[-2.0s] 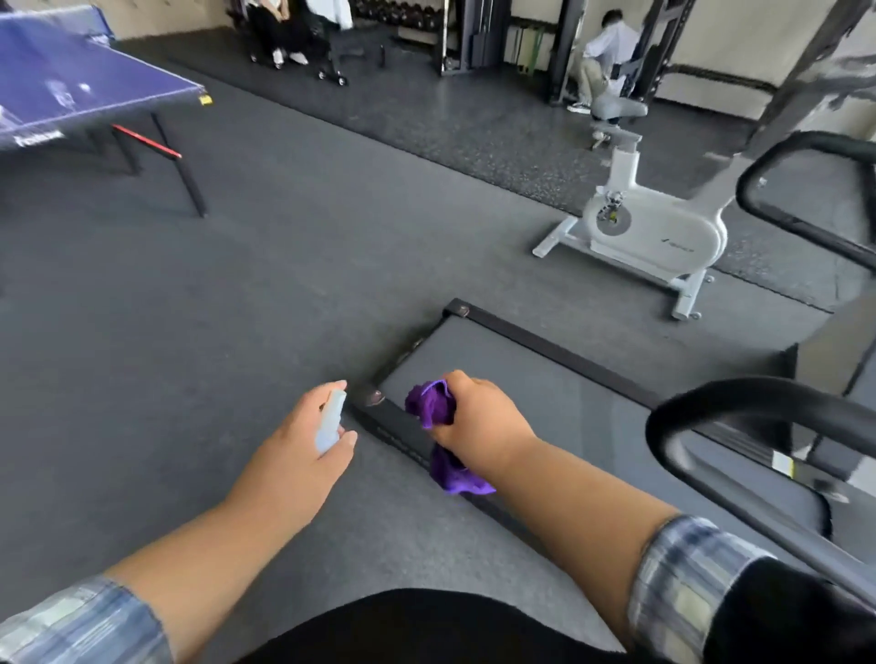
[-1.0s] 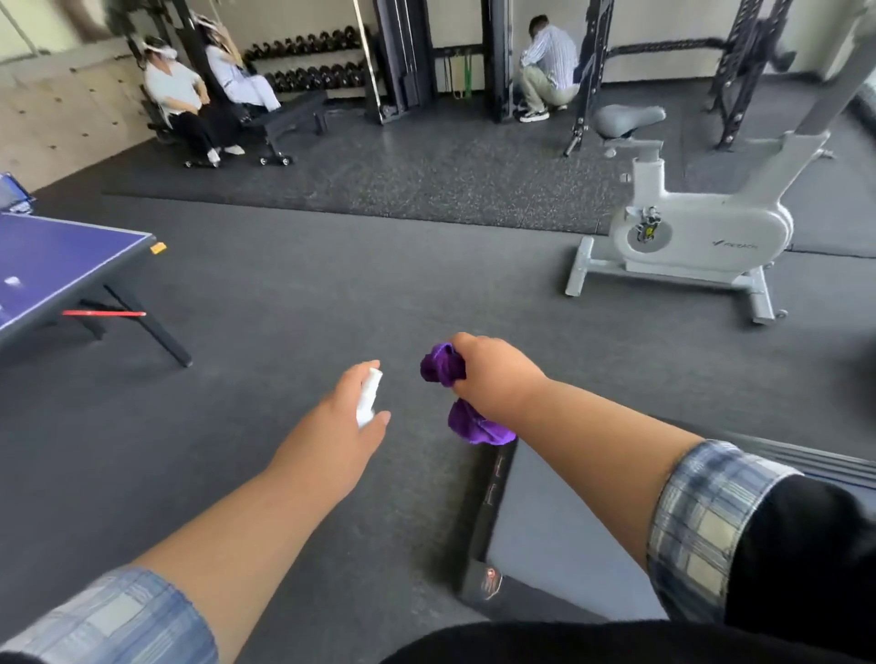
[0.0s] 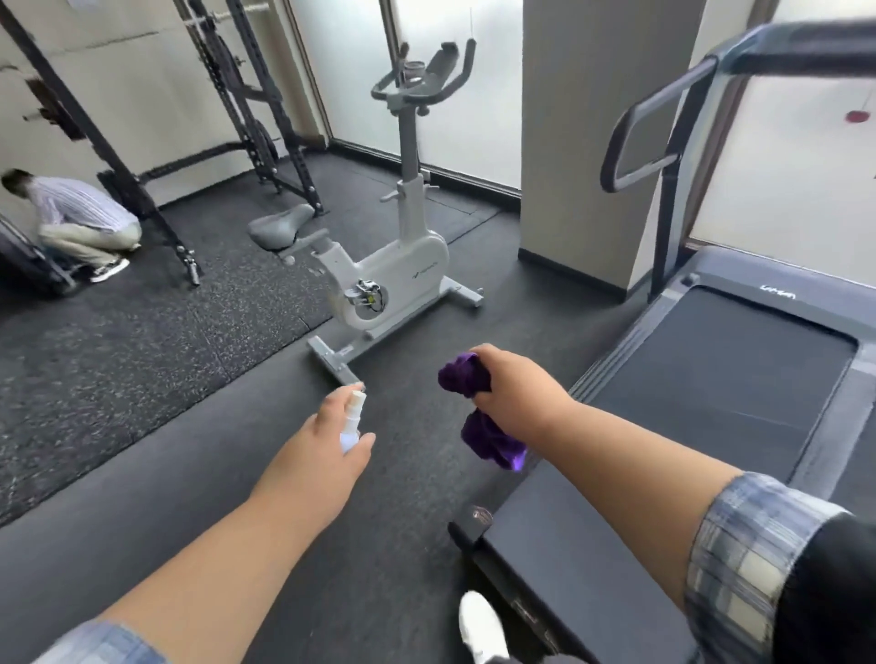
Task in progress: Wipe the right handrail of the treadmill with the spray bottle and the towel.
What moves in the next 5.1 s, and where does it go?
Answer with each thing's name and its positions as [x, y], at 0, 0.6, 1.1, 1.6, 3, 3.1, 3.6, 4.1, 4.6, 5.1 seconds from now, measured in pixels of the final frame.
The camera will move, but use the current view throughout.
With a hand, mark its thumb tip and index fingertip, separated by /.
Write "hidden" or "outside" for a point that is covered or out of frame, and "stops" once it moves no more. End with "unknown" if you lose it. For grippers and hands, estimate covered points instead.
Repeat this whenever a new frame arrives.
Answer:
small white spray bottle: [350, 427] [366, 243] [430, 168] [508, 120] [636, 76] [638, 86] [621, 84] [615, 68] [643, 69] [651, 66]
purple towel: [478, 409] [432, 241] [455, 170] [523, 127] [625, 100] [625, 108] [631, 103] [669, 92] [691, 73] [680, 76]
left hand: [369, 432]/[357, 383] [378, 243]/[375, 218] [436, 172]/[444, 151] [526, 112]/[528, 122] [635, 78]/[639, 78] [639, 86]/[640, 88] [628, 87]/[632, 80] [624, 65]/[628, 59] [644, 75]/[655, 53] [654, 72]/[666, 48]
right hand: [481, 394]/[467, 361] [436, 231]/[432, 227] [461, 157]/[458, 154] [534, 118]/[539, 107] [635, 89]/[665, 86] [638, 97]/[673, 88] [627, 102]/[663, 79] [668, 86]/[696, 69] [686, 66]/[719, 53] [670, 72]/[715, 57]

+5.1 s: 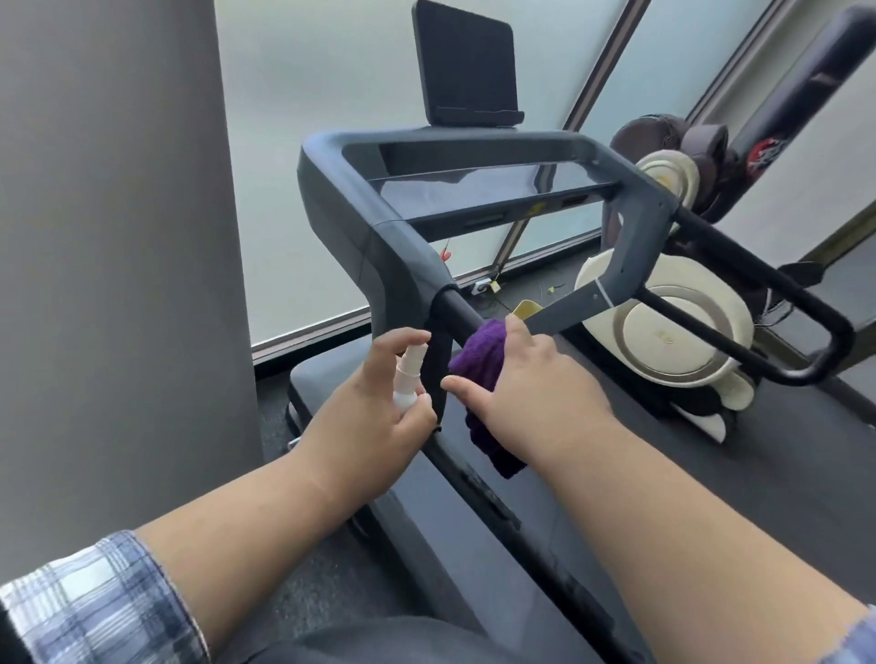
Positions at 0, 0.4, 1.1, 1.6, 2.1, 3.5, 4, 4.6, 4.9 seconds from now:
small white spray bottle: [405, 390] [387, 386] [623, 606] outside outside outside outside [417, 487] [423, 451]
purple towel: [483, 376] [439, 319] [601, 491] outside outside outside [657, 549] [450, 323] [440, 307]
left hand: [416, 396]/[430, 341] [400, 393]/[412, 338] [621, 591]/[672, 556] outside outside outside outside [445, 486]/[449, 434] [449, 444]/[452, 380]
right hand: [451, 374]/[515, 314] [429, 332]/[466, 286] [599, 513]/[616, 424] outside/[820, 625] outside/[843, 636] outside [652, 574]/[685, 495] [445, 349]/[476, 296] [426, 319]/[463, 268]

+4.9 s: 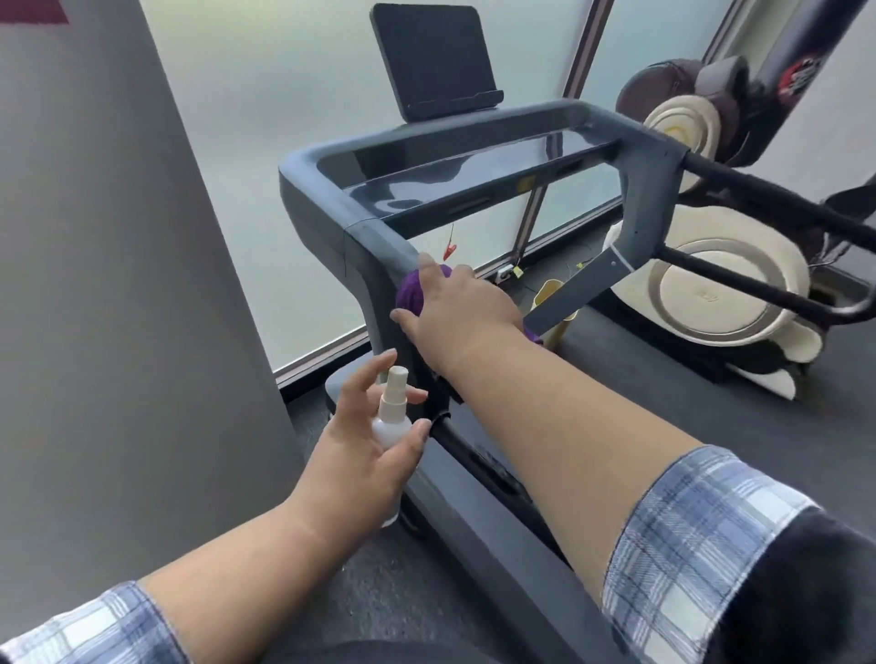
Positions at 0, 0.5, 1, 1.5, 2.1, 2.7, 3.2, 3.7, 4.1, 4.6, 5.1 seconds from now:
small white spray bottle: [391, 430] [513, 524] outside outside [546, 584] [357, 440] [470, 433] [568, 481] [586, 504] [502, 456] [443, 349]
purple towel: [413, 294] [544, 412] [825, 641] outside [609, 478] [425, 319] [523, 389] [777, 589] outside [765, 617] [479, 560]
left hand: [424, 422]/[405, 358] [545, 495]/[553, 438] outside/[762, 633] outside [566, 556]/[579, 497] [384, 432]/[378, 375] [496, 435]/[515, 376] [588, 486]/[629, 435] [607, 512]/[659, 462] [533, 455]/[561, 403] [456, 359]/[477, 302]
right hand: [399, 308]/[431, 254] [536, 418]/[559, 357] outside/[850, 582] outside/[860, 642] [591, 475]/[617, 421] [406, 315]/[440, 280] [507, 404]/[535, 344] [722, 621]/[783, 522] outside [686, 610]/[792, 587] [476, 567]/[512, 495]

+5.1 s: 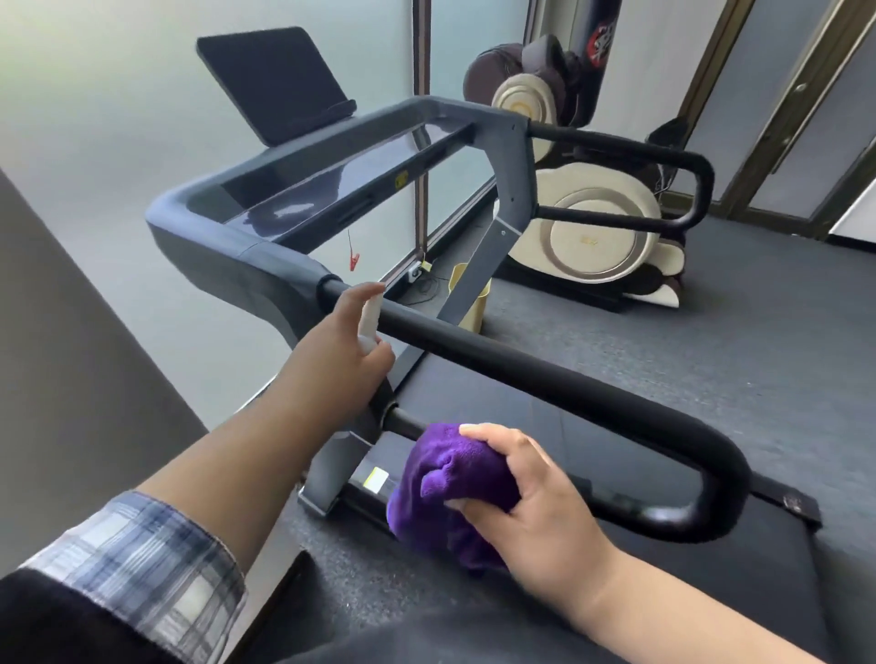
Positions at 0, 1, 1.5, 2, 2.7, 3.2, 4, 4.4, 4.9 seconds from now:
small white spray bottle: [367, 335] [562, 378] [562, 401] [505, 445] [445, 467] [415, 476] [342, 448] [321, 435] [385, 407]
purple towel: [448, 493] [556, 529] [855, 440] [649, 419] [560, 394] [357, 320] [342, 320] [363, 319] [340, 311]
left hand: [381, 341]/[384, 285] [576, 385]/[589, 337] [591, 410]/[597, 349] [537, 450]/[538, 391] [472, 467]/[459, 407] [444, 469]/[421, 407] [372, 440]/[345, 384] [351, 427]/[325, 371] [418, 402]/[396, 345]
right hand: [448, 501]/[458, 429] [548, 549]/[559, 480] outside [629, 456]/[631, 373] [536, 422]/[550, 341] [329, 325]/[354, 279] [320, 326]/[347, 277] [348, 331]/[374, 289] [338, 324]/[355, 279]

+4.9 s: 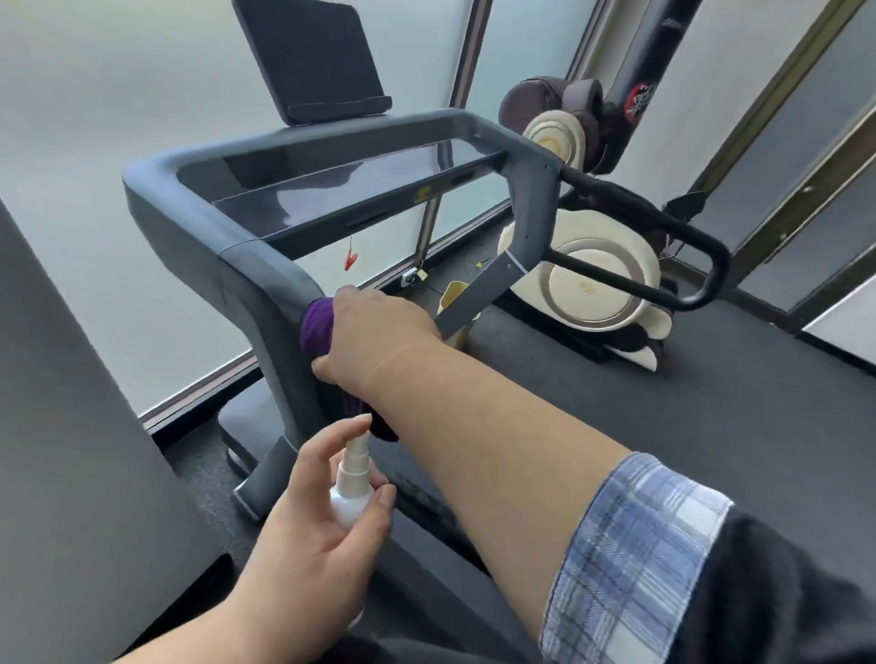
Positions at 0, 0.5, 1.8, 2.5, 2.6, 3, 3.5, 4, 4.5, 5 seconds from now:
small white spray bottle: [350, 502] outside outside outside outside outside outside outside [384, 601] [296, 586]
purple towel: [322, 342] [479, 451] [673, 593] outside outside [701, 607] outside [660, 584] [408, 402] [322, 345]
left hand: [391, 493]/[381, 431] outside/[636, 614] outside outside outside outside outside outside/[649, 647] [416, 581]/[414, 524] [327, 568]/[321, 509]
right hand: [316, 358]/[347, 307] [490, 471]/[502, 412] [662, 615]/[669, 517] outside/[698, 609] outside/[700, 609] [685, 636]/[704, 524] outside/[701, 610] [638, 613]/[661, 515] [393, 418]/[427, 363] [306, 353]/[340, 301]

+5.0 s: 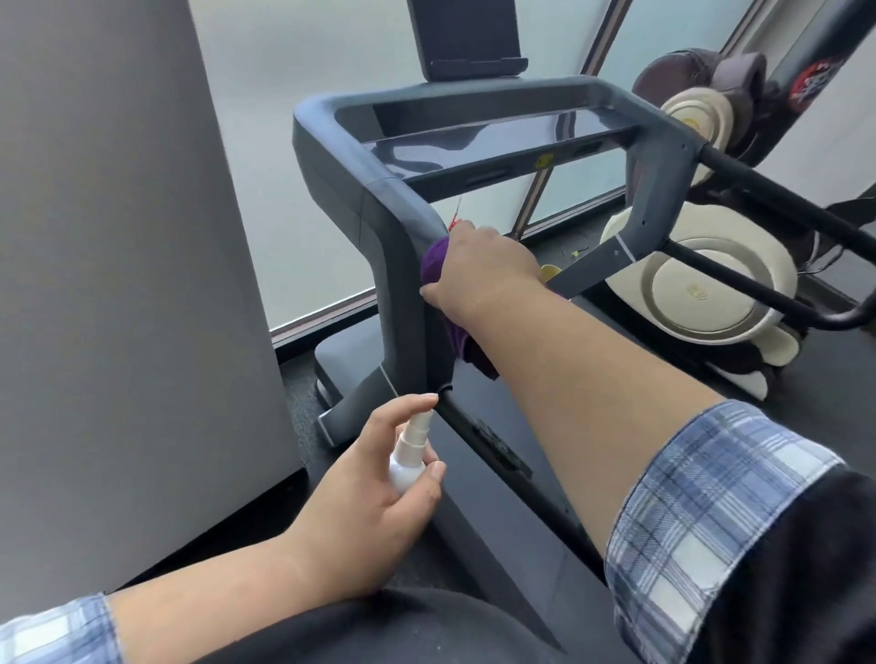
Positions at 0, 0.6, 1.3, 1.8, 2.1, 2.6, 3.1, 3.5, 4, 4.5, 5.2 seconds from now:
small white spray bottle: [407, 467] [612, 663] outside outside outside [534, 630] [530, 580] [543, 596] [488, 539] [403, 484] [389, 431]
purple towel: [441, 281] [624, 448] [806, 643] outside outside outside [616, 555] [606, 551] [544, 503] [438, 403] [464, 425]
left hand: [430, 464]/[439, 407] [634, 652]/[674, 598] outside outside outside [569, 656]/[588, 640] [584, 578]/[583, 568] [592, 577]/[597, 578] [523, 522]/[524, 469] [436, 490]/[435, 438] [414, 445]/[427, 399]
right hand: [427, 285]/[463, 243] [617, 461]/[642, 416] [765, 653]/[831, 576] outside outside [579, 614]/[507, 598] [625, 536]/[671, 514] [592, 555]/[622, 515] [526, 524]/[565, 464] [423, 408]/[461, 388] [454, 436]/[478, 414]

